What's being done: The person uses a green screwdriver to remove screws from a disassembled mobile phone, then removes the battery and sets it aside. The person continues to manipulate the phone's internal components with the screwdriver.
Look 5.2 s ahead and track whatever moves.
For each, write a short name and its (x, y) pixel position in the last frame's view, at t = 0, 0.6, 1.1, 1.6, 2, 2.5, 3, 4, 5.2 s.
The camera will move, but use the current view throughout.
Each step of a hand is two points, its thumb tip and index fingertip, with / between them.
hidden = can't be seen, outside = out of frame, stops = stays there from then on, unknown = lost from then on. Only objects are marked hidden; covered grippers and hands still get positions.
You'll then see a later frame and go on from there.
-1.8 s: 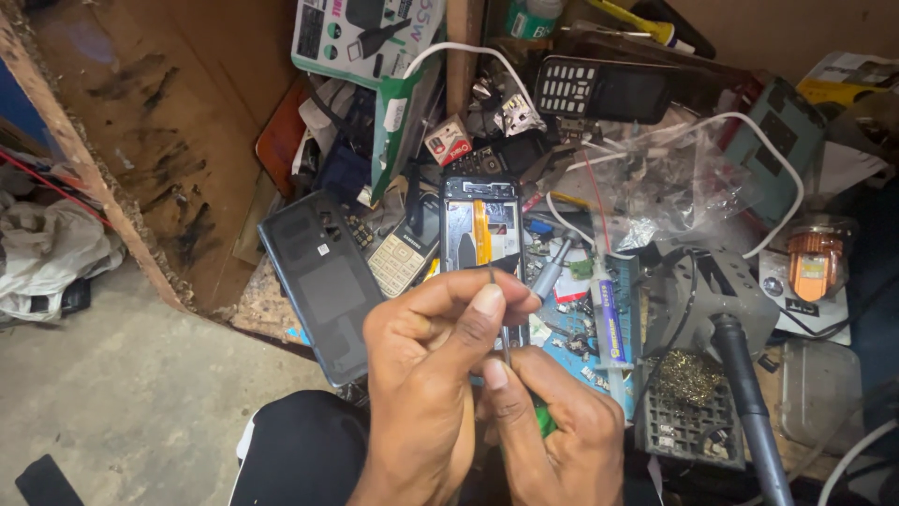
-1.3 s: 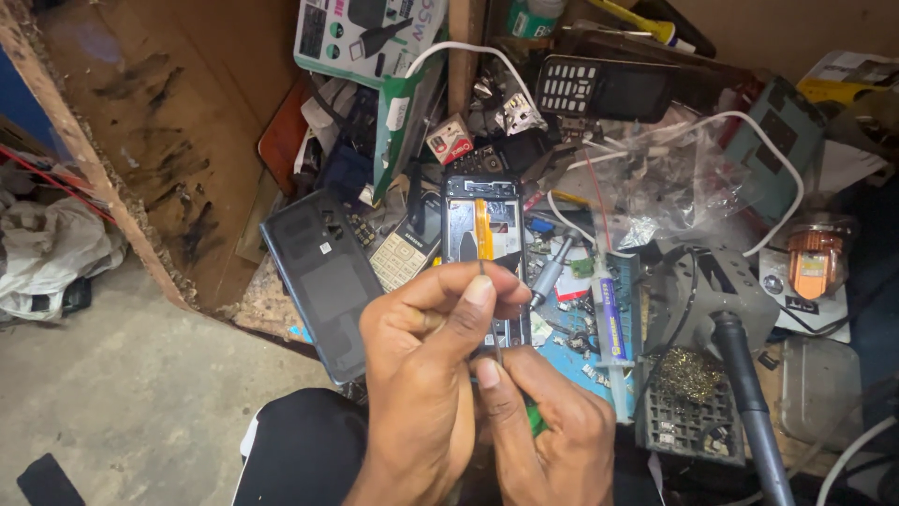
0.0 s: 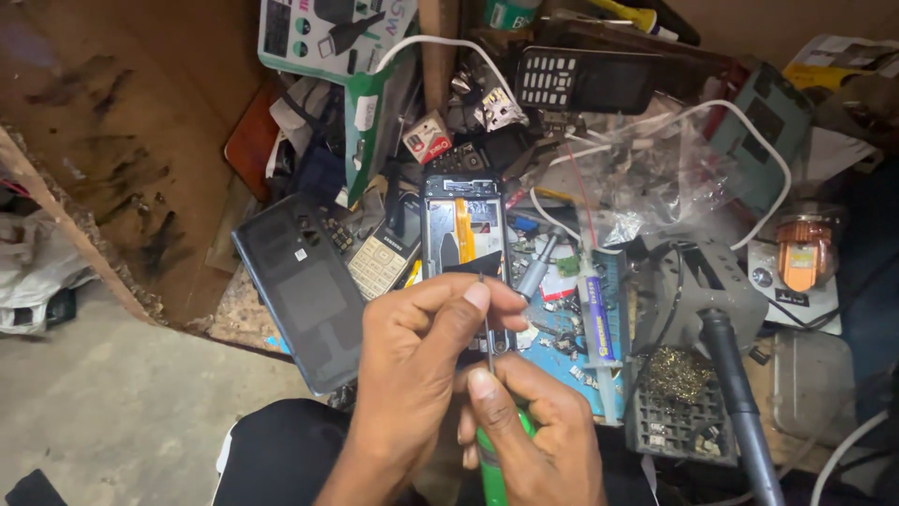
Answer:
green electric screwdriver: (506, 439) (472, 497) (478, 486) (476, 478) (463, 477) (533, 434) (519, 437) (522, 447) (518, 391)
left hand: (474, 292)/(508, 308) (290, 185)/(367, 193) (344, 242)/(365, 261) (471, 325)/(472, 297) (412, 253)/(418, 248) (451, 294)/(430, 297) (461, 299)/(408, 242) (432, 275)/(421, 234) (446, 276)/(427, 226)
right hand: (477, 378)/(458, 408) (416, 465)/(420, 496) (454, 433)/(439, 464) (462, 419)/(444, 451) (460, 429)/(431, 441) (570, 371)/(517, 375) (544, 372)/(493, 377) (559, 399)/(479, 375) (549, 385)/(554, 286)

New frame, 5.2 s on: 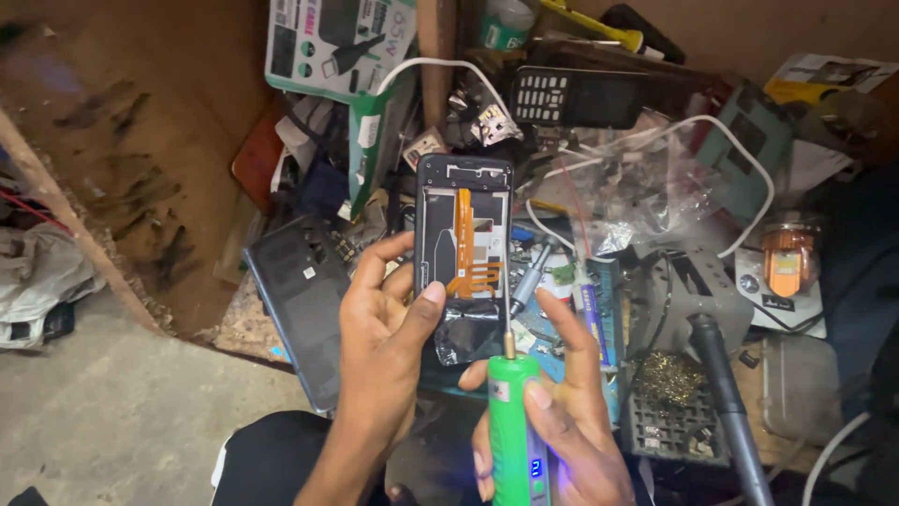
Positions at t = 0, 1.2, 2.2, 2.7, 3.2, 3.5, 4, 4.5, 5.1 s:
green electric screwdriver: (514, 394) (513, 394) (514, 394) (515, 394) (505, 400) (473, 418) (465, 421) (544, 386) (529, 405)
opened smartphone with orange flex cable: (465, 271) (506, 289) (510, 287) (513, 290) (469, 278) (428, 258) (417, 258) (427, 260) (492, 287)
left hand: (444, 285)/(426, 237) (481, 310)/(469, 245) (483, 313)/(475, 246) (484, 314)/(478, 249) (448, 290)/(421, 237) (403, 263)/(416, 269) (387, 253)/(396, 272) (375, 258)/(389, 287) (386, 253)/(364, 236)
right hand: (543, 387)/(547, 293) (534, 379)/(518, 322) (539, 384)/(521, 331) (539, 384)/(524, 333) (526, 400)/(508, 343) (469, 436)/(471, 365) (466, 440)/(468, 369) (557, 405)/(541, 331) (544, 421)/(511, 342)

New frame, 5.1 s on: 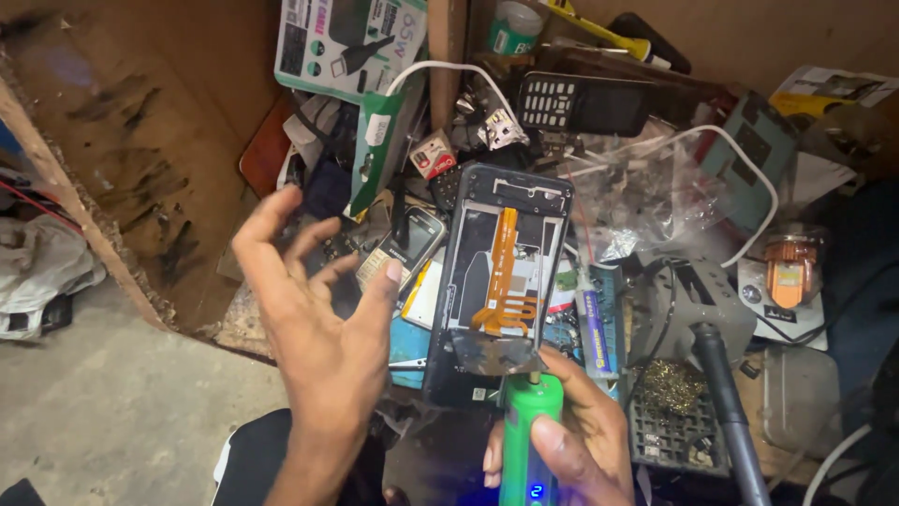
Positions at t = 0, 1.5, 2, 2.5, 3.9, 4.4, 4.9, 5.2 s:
green electric screwdriver: (532, 410) (483, 425) (486, 425) (490, 427) (505, 410) (484, 421) (507, 411) (504, 414)
opened smartphone with orange flex cable: (499, 291) (388, 255) (393, 255) (398, 255) (445, 280) (374, 267) (433, 279) (434, 279)
left hand: (396, 255)/(374, 236) (416, 322)/(392, 205) (418, 320)/(398, 198) (420, 324)/(409, 204) (450, 341)/(449, 229) (406, 315)/(383, 221) (447, 339)/(445, 238) (450, 339)/(447, 237)
right hand: (548, 427)/(515, 347) (490, 423)/(476, 342) (496, 421)/(476, 346) (507, 423)/(480, 351) (521, 407)/(510, 328) (496, 426)/(481, 340) (527, 413)/(501, 331) (523, 415)/(504, 337)

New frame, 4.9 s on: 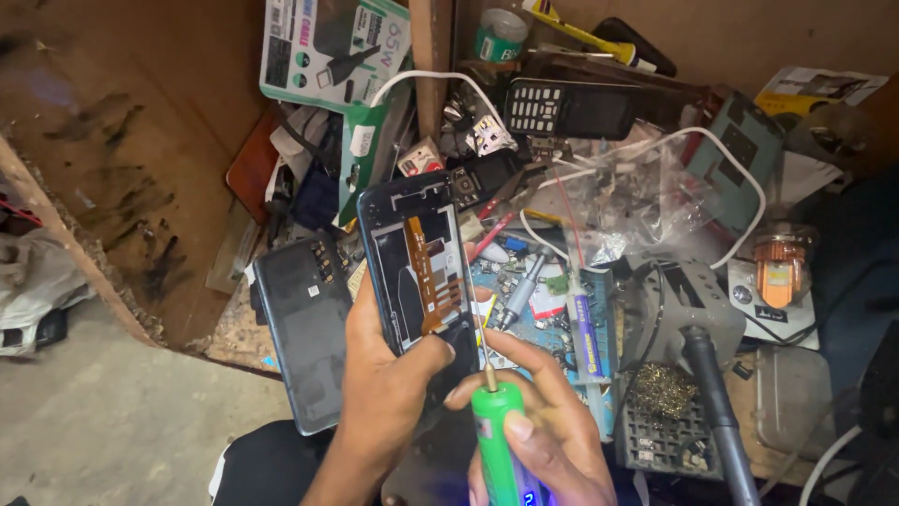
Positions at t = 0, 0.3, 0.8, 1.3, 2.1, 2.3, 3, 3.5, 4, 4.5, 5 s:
green electric screwdriver: (499, 420) (496, 423) (514, 412) (518, 410) (518, 413) (519, 415) (512, 419) (513, 419) stops
opened smartphone with orange flex cable: (421, 290) (422, 289) (455, 302) (466, 307) stops
left hand: (438, 349)/(433, 247) (439, 350)/(435, 247) (459, 356)/(465, 255) (458, 366)/(473, 252) (460, 368)/(477, 255) (460, 366)/(475, 251) (455, 371)/(480, 273) (462, 370)/(488, 268) (460, 371)/(479, 260) (461, 365)/(477, 262) (459, 372)/(477, 260)
right hand: (518, 423)/(493, 339) (514, 425)/(496, 345) (540, 415)/(514, 326) (544, 415)/(523, 328) (544, 419)/(527, 330) (547, 418)/(527, 330) (542, 423)/(515, 332) (542, 423)/(521, 334) (542, 420)/(525, 335) (550, 419)/(526, 337) (550, 417)/(530, 335)

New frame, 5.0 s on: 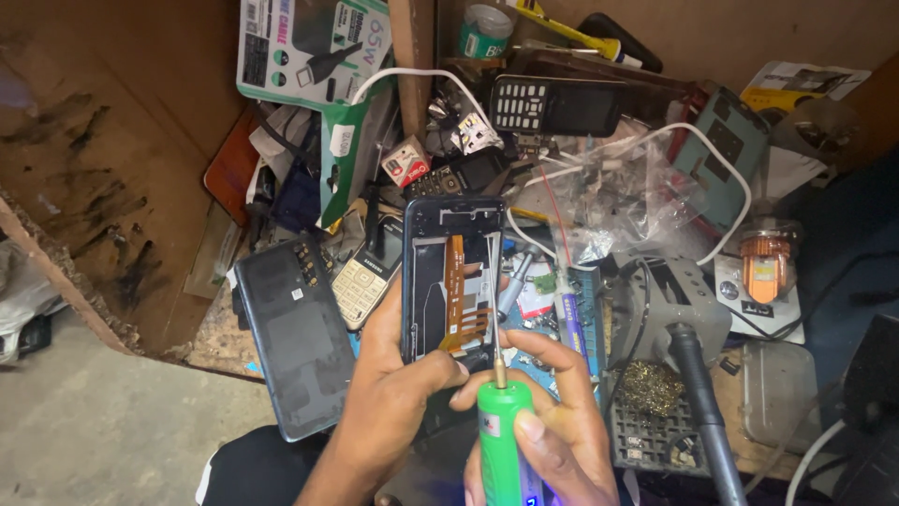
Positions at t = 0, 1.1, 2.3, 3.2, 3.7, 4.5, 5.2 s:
green electric screwdriver: (506, 417) (496, 423) (474, 442) stops
opened smartphone with orange flex cable: (452, 309) (432, 303) (392, 288) stops
left hand: (445, 374)/(463, 260) (439, 361)/(445, 258) (409, 353)/(412, 239) stops
right hand: (536, 419)/(517, 335) (521, 422)/(506, 341) (491, 441)/(481, 358) (490, 442)/(483, 363) (489, 441)/(482, 361) (488, 441)/(484, 364) (486, 443)/(484, 370)

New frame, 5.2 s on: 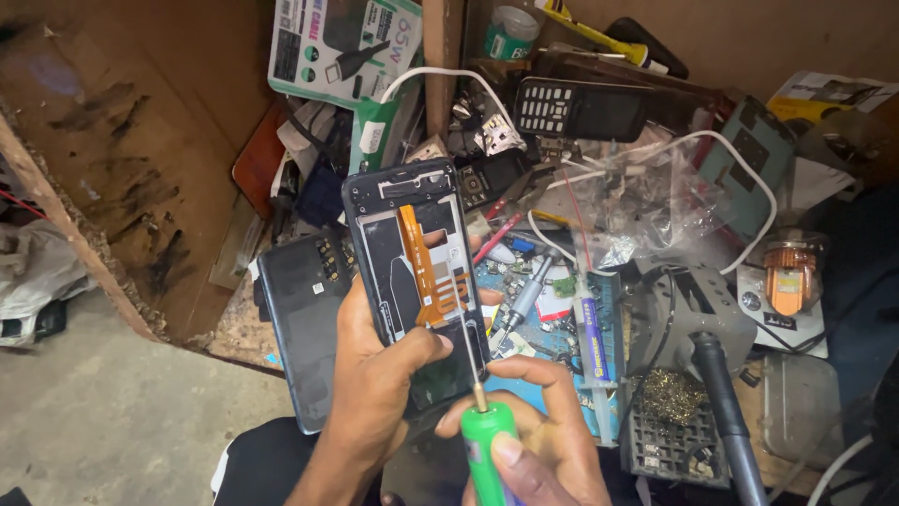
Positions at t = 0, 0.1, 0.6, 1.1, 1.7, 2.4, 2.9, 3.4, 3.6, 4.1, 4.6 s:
green electric screwdriver: (490, 440) (487, 441) (504, 428) (543, 406) (549, 414) (542, 411) (511, 398) (496, 427) (495, 431) (534, 419) (562, 390)
opened smartphone with orange flex cable: (417, 285) (422, 286) (417, 285) (415, 295) (471, 319) (479, 301) (449, 282) (472, 288) stops
left hand: (436, 351)/(438, 238) (438, 346)/(438, 239) (435, 343)/(438, 236) (444, 303)/(439, 254) (477, 300)/(478, 271) (457, 276)/(431, 209) (431, 273)/(415, 209) (458, 257)/(423, 196) (448, 258)/(391, 195) (388, 250)/(376, 227) (419, 270)/(395, 242)
right hand: (504, 440)/(500, 369) (502, 441)/(497, 371) (528, 430)/(513, 356) (571, 405)/(548, 332) (569, 414)/(544, 340) (566, 407)/(523, 328) (517, 403)/(515, 324) (503, 445)/(475, 365) (497, 446)/(468, 378) (549, 437)/(524, 357) (562, 396)/(571, 333)

